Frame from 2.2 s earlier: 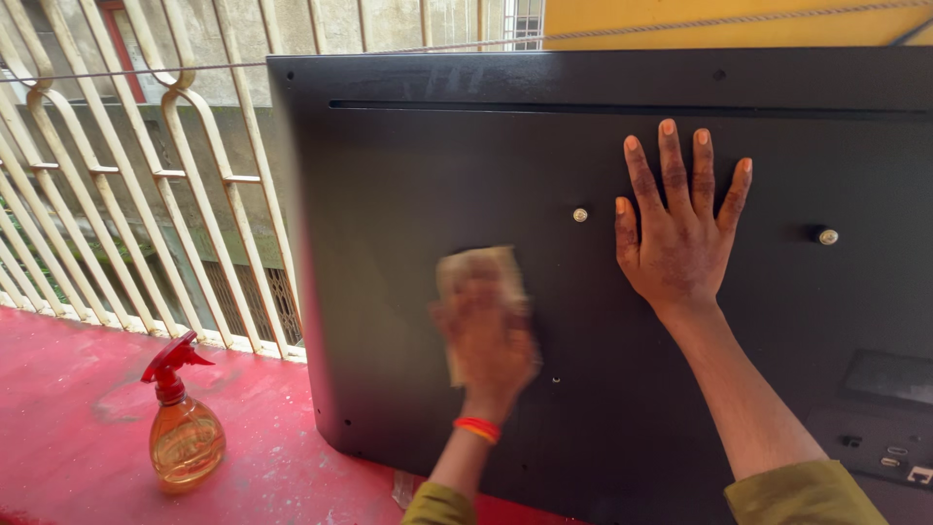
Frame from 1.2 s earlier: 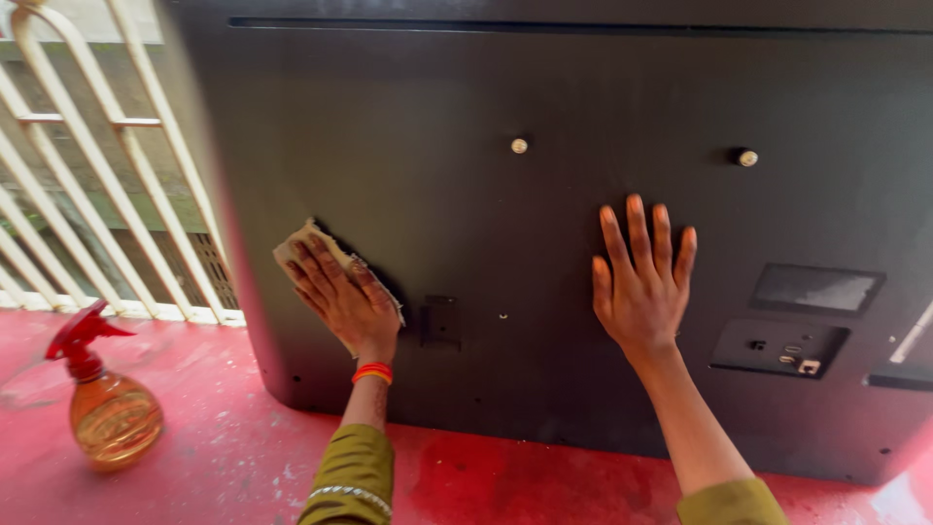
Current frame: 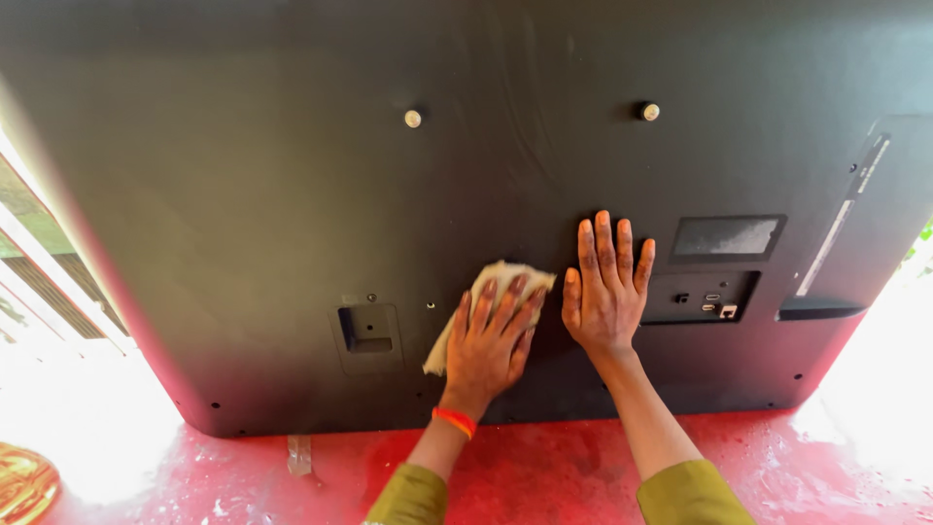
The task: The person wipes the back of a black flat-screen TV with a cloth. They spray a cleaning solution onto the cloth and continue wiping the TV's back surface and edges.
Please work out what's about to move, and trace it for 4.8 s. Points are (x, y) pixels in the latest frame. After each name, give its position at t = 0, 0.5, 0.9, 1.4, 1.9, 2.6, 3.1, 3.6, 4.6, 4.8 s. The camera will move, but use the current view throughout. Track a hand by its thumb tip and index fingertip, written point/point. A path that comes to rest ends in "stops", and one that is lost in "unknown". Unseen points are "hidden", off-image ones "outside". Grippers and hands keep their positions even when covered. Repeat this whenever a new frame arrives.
beige cleaning cloth: (488, 314) (462, 242) (458, 316) (397, 264) (391, 266) (463, 144) (550, 157) (487, 173) (573, 301) (536, 286)
left hand: (527, 328)/(539, 288) (497, 251)/(502, 205) (491, 320)/(494, 282) (434, 257)/(422, 211) (429, 261)/(417, 216) (505, 157)/(505, 85) (591, 178)/(609, 106) (529, 194)/(536, 133) (609, 320)/(635, 281) (573, 307)/(596, 265)
right hand: (574, 267)/(589, 222) (576, 265)/(590, 220) (575, 269)/(587, 224) (569, 271)/(580, 228) (588, 257)/(590, 208) (688, 143)/(729, 84) (692, 143)/(733, 85) (693, 147)/(731, 90) stops

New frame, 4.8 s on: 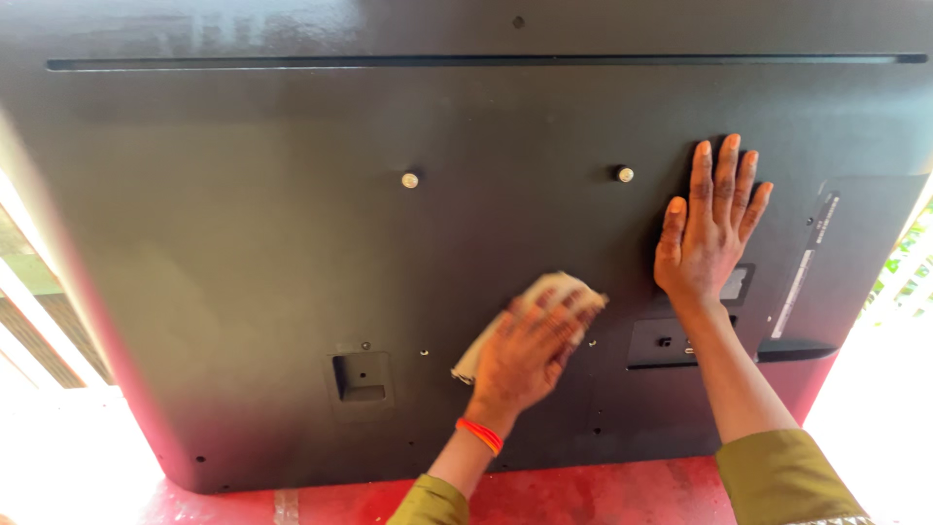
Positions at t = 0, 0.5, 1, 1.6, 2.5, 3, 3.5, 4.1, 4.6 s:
beige cleaning cloth: (531, 324) (421, 259) (403, 262) (365, 271) (339, 289) (137, 306) (244, 247) (53, 134) (67, 228)
left hand: (566, 344)/(589, 304) (466, 265)/(467, 216) (451, 276)/(457, 227) (407, 262)/(375, 213) (376, 305)/(371, 257) (174, 286)/(101, 250) (296, 266)/(302, 220) (107, 109)/(44, 38) (118, 229)/(56, 171)
right hand: (680, 197)/(705, 146) (675, 197)/(702, 145) (479, 252)/(481, 201) (482, 250)/(484, 202) (484, 253)/(491, 206) (392, 261)/(401, 208) (274, 174)/(290, 105) (279, 177)/(304, 113) (291, 176)/(311, 113)

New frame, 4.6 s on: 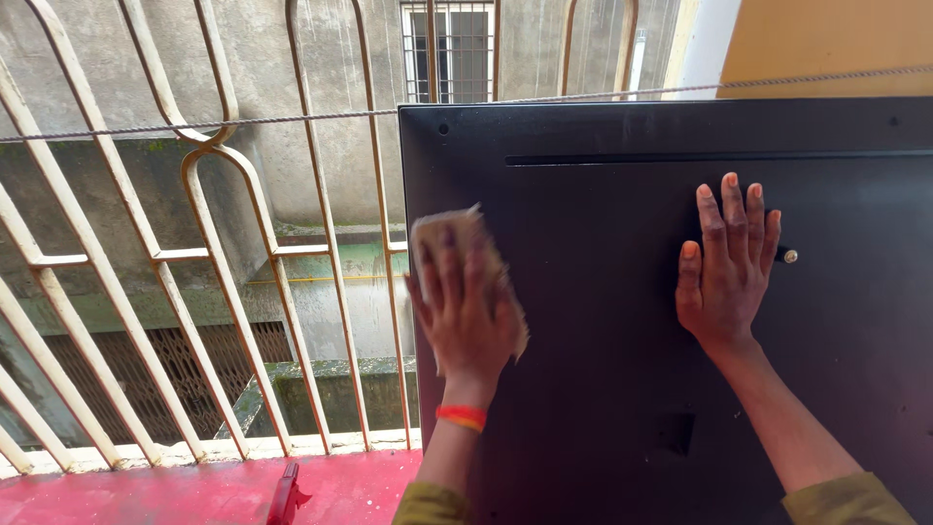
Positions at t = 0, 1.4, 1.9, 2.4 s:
beige cleaning cloth: (465, 283) (497, 248) (537, 389) (560, 349)
left hand: (498, 284)/(473, 236) (537, 276)/(557, 227) (574, 418)/(607, 381) (599, 374)/(619, 340)

